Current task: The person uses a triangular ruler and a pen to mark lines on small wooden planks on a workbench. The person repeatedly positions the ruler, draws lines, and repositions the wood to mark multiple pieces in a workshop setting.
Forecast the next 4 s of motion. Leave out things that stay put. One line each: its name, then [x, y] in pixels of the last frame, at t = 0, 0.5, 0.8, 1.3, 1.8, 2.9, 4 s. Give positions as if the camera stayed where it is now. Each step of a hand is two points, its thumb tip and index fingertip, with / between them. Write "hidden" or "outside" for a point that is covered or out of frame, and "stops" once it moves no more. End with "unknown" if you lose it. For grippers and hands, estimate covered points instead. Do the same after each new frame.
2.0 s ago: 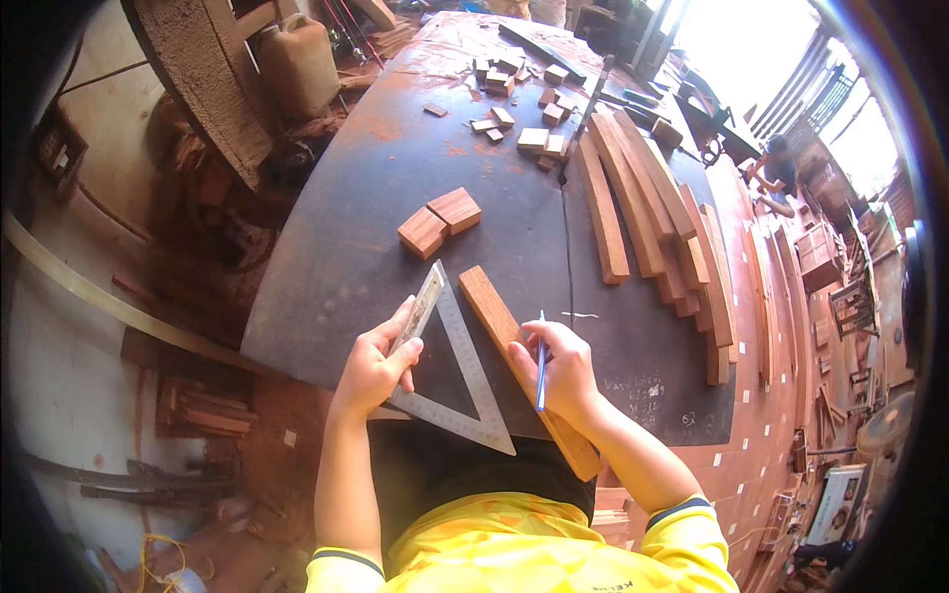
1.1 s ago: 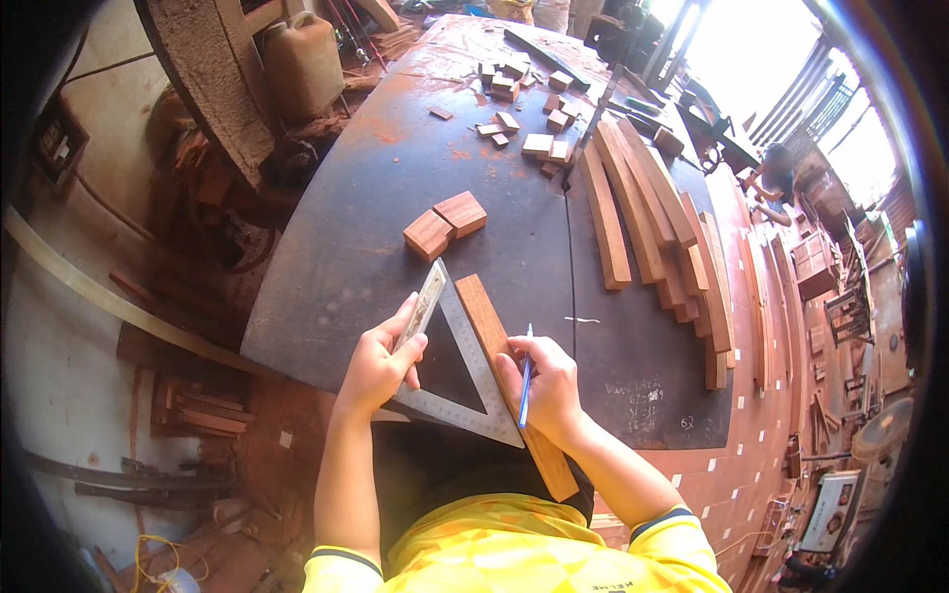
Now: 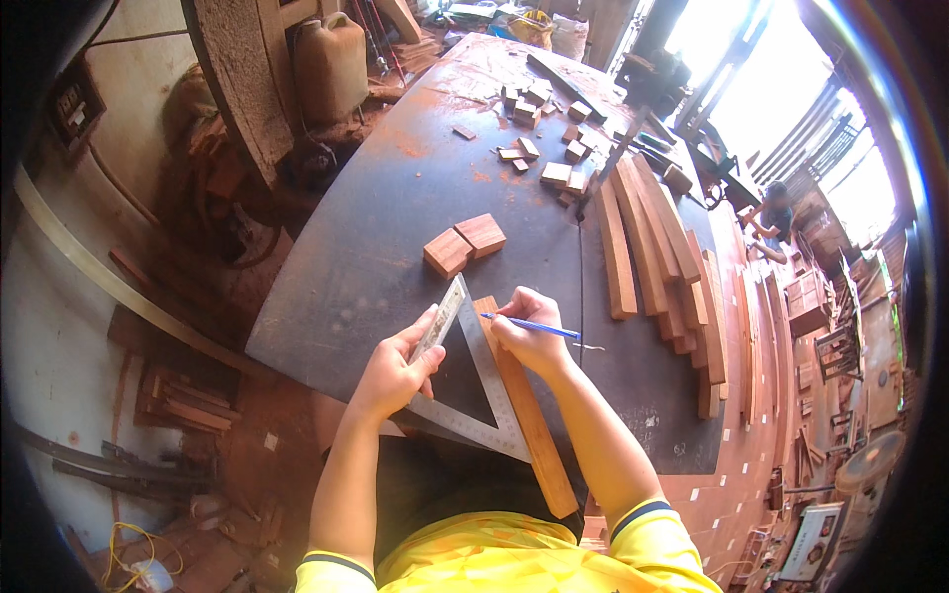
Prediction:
right hand: [490, 317]/[505, 322] [489, 322]/[508, 330] [486, 321]/[507, 330] [488, 320]/[509, 328] [494, 323]/[513, 330] [489, 324]/[509, 332] [503, 333]/[519, 335]

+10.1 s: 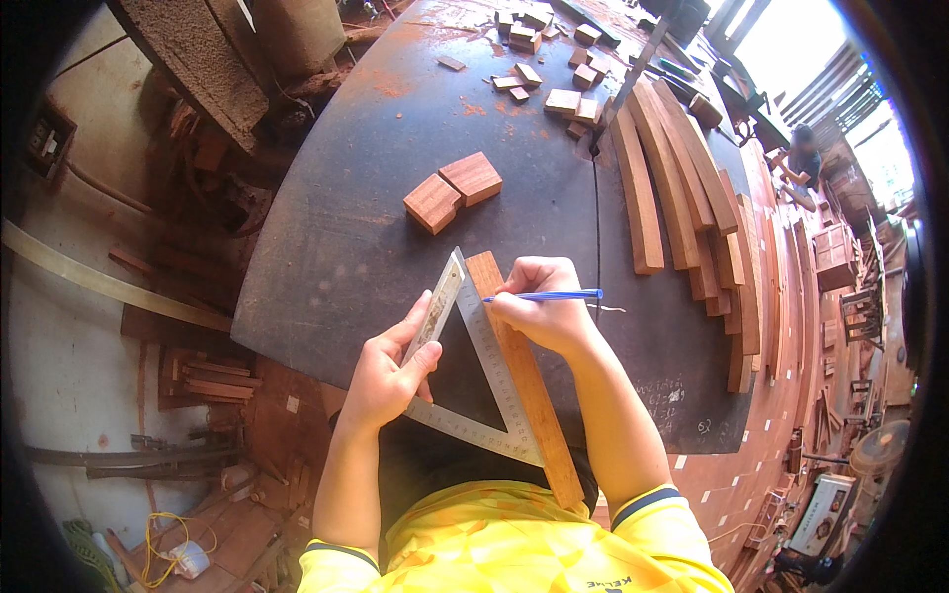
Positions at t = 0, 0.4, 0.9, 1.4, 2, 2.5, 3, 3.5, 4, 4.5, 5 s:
metal triangular ruler: [489, 357] [490, 357] [490, 358] [488, 359] [490, 357] [489, 358] [489, 358] [490, 358] [489, 362] [471, 363] [473, 365]
blue pen: [543, 296] [543, 296] [546, 293] [557, 282] [549, 286] [549, 292] [548, 296] [548, 295] [558, 284] [612, 394] [580, 455]
left hand: [440, 346]/[432, 299] [439, 346]/[432, 299] [439, 345]/[430, 296] [438, 345]/[430, 297] [438, 342]/[429, 295] [439, 344]/[432, 296] [439, 345]/[431, 296] [440, 344]/[431, 295] [435, 344]/[426, 293] [413, 338]/[410, 287] [415, 341]/[413, 286]
right hand: [490, 297]/[513, 303] [488, 297]/[513, 304] [493, 294]/[510, 301] [503, 289]/[516, 296] [497, 298]/[514, 299] [497, 304]/[517, 308] [496, 308]/[515, 311] [497, 308]/[521, 311] [506, 289]/[519, 294] [548, 382]/[572, 363] [557, 449]/[575, 418]

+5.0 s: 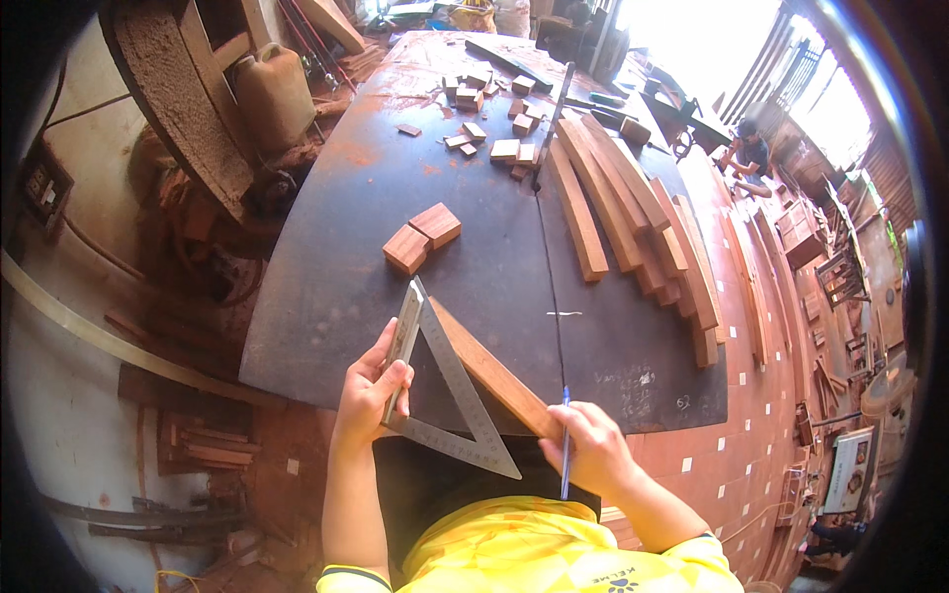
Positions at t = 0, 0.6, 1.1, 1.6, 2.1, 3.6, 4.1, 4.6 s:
metal triangular ruler: [457, 380] [439, 386] [429, 390] [434, 387] [446, 389] stops
blue pen: [566, 443] [617, 375] [615, 375] [618, 371] [590, 374] [514, 354] stops
long narrow wooden plank: [500, 381] [524, 358] [518, 361] [526, 364] [548, 352] stops
left hand: [405, 362]/[397, 320] [385, 364]/[380, 320] [379, 363]/[378, 319] [389, 361]/[384, 319] [403, 359]/[407, 317] [410, 370]/[410, 326] stops
right hand: [546, 443]/[554, 410] [594, 374]/[599, 346] [587, 375]/[600, 345] [590, 371]/[601, 343] [550, 352]/[545, 339] [474, 361]/[476, 355] stops

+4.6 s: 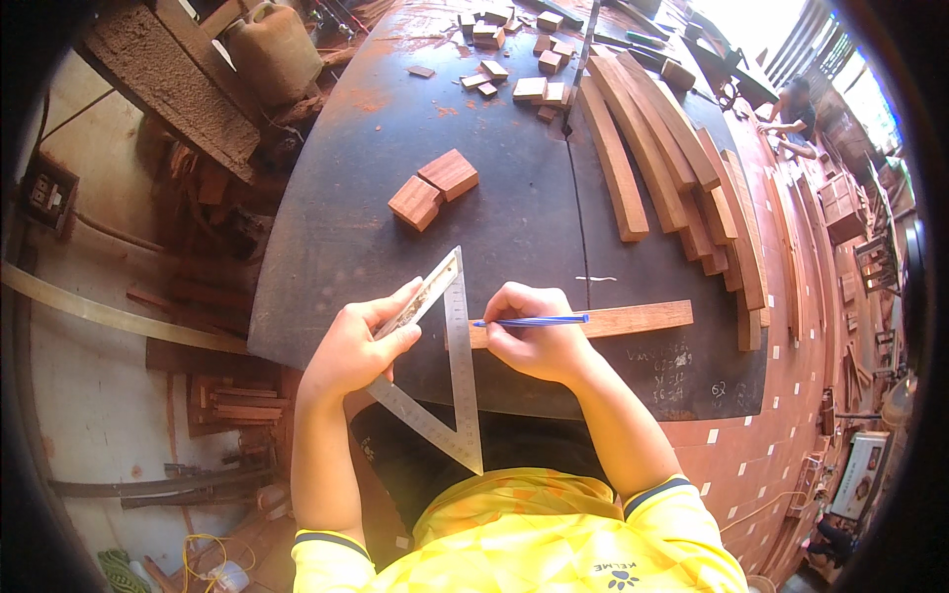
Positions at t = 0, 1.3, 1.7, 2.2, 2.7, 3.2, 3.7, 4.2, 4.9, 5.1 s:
metal triangular ruler: [461, 360] [463, 360] [462, 361] [434, 363] [451, 375] [472, 358] [479, 361] [478, 362] [402, 363] [401, 364]
blue pen: [532, 320] [528, 323] [531, 335] [577, 295] [586, 292] [556, 306] [555, 310] [546, 310] [556, 299] [561, 296]
left hand: [419, 335]/[420, 283] [419, 337]/[422, 283] [419, 336]/[422, 282] [384, 341]/[385, 287] [403, 352]/[402, 299] [427, 335]/[430, 282] [435, 334]/[438, 282] [435, 334]/[438, 284] [354, 338]/[348, 290] [351, 342]/[342, 294]
right hand: [485, 329]/[490, 320] [483, 328]/[488, 318] [489, 353]/[488, 344] [529, 306]/[529, 302] [533, 301]/[535, 299] [513, 322]/[514, 319] [510, 321]/[512, 318] [505, 321]/[504, 316] [507, 301]/[511, 299] [512, 290]/[516, 291]

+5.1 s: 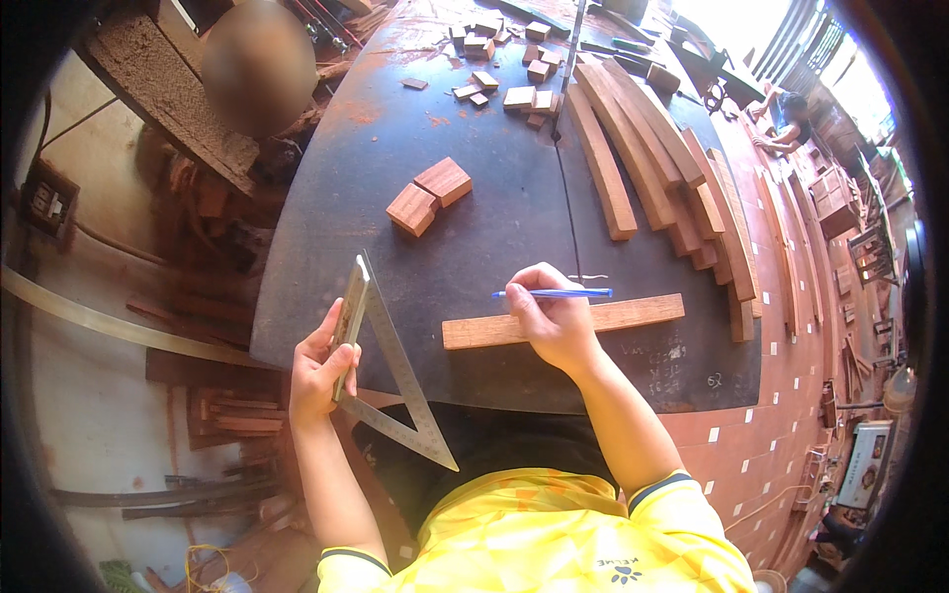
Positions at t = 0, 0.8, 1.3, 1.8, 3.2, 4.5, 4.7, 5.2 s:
metal triangular ruler: [400, 366] [411, 360] [472, 336] [489, 330] [499, 312] stops
blue pen: [553, 294] [612, 330] [573, 358] [588, 363] [551, 305] stops
long narrow wooden plank: [566, 320] [564, 323] [559, 312] [544, 345] stops
left hand: [352, 346]/[342, 299] [362, 345]/[352, 301] [416, 322]/[408, 280] [440, 312]/[433, 272] [450, 294]/[441, 254] stops
right hand: [506, 290]/[509, 291] [584, 331]/[592, 303] [554, 345]/[570, 335] [549, 351]/[568, 330] [522, 295]/[528, 270] [521, 298]/[527, 272] stops

